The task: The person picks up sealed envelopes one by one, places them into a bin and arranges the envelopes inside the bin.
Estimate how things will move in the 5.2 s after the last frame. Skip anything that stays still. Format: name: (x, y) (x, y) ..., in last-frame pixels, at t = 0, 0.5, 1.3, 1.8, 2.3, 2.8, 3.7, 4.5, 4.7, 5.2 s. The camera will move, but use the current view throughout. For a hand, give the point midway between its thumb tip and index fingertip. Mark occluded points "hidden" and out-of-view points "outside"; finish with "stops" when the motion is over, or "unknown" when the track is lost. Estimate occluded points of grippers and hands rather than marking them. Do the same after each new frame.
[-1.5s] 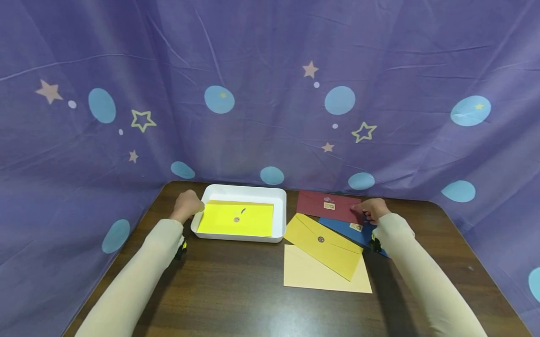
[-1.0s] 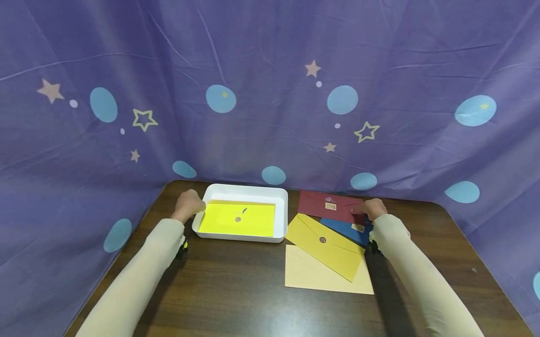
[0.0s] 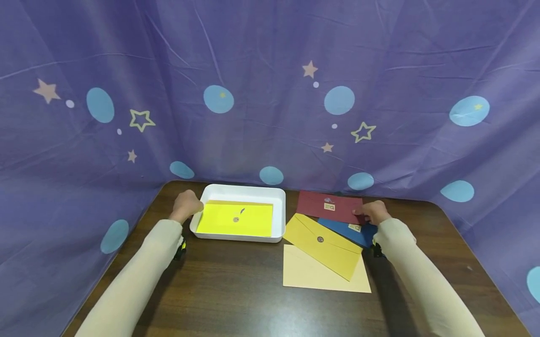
dark red envelope: (330, 208) (331, 208) (338, 207) (340, 205) (340, 198) (327, 189) (286, 196) (271, 203) (269, 206) (265, 210)
right hand: (356, 211) (356, 211) (362, 213) (366, 213) (366, 205) (356, 196) (318, 198) (299, 198) (296, 199) (289, 202)

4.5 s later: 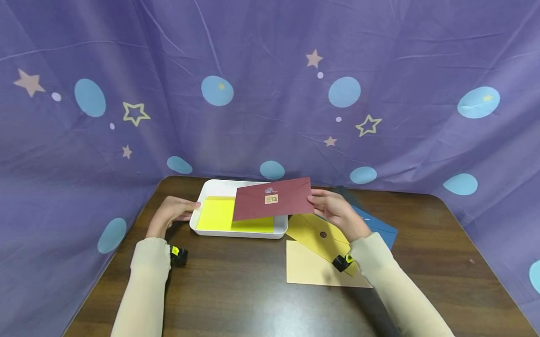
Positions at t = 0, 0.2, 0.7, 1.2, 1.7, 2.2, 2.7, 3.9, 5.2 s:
dark red envelope: (273, 199) (270, 203) (267, 207) (258, 210) (252, 212) (248, 212) (243, 211) (237, 210) (238, 213)
right hand: (302, 195) (298, 195) (292, 198) (285, 202) (281, 207) (276, 206) (271, 206) (265, 203) (269, 206)

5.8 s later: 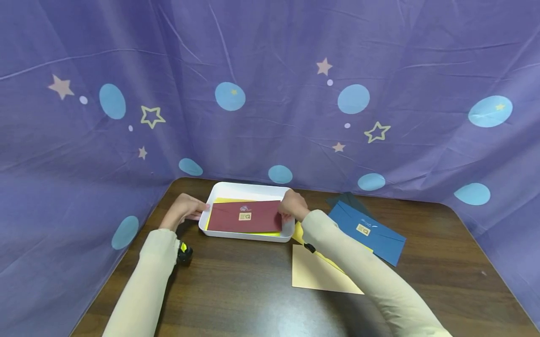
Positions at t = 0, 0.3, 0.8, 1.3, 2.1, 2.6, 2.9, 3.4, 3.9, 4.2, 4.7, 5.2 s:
right hand: (278, 212) (277, 211) (278, 212) (279, 212) (301, 210) (328, 222) (342, 235) (358, 247) (357, 252) stops

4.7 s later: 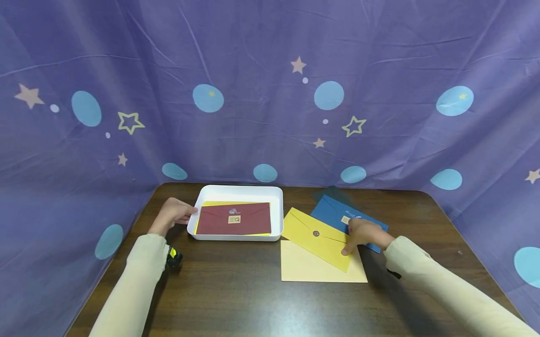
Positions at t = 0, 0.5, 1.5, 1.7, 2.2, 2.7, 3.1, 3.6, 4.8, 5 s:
mustard yellow envelope: (317, 240) (317, 240) (316, 240) (317, 238) (319, 232) (318, 231) (317, 231) (319, 231) (331, 224) (331, 218)
right hand: (340, 245) (339, 245) (342, 245) (345, 243) (344, 231) (343, 230) (341, 228) (345, 229) (358, 222) (359, 218)

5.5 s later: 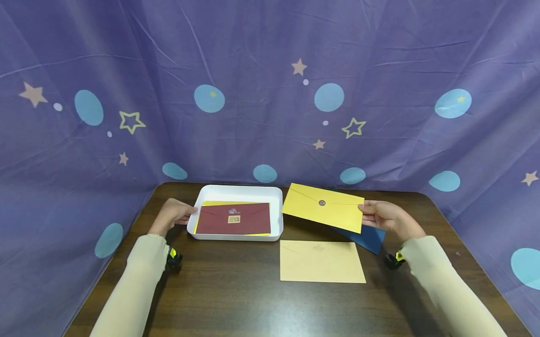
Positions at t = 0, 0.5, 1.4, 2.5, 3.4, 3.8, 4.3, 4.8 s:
mustard yellow envelope: (323, 208) (312, 207) (296, 208) (276, 214) (261, 213) (254, 215) (246, 216) (241, 217)
right hand: (352, 207) (340, 202) (325, 199) (300, 199) (287, 202) (281, 204) (274, 206) (270, 208)

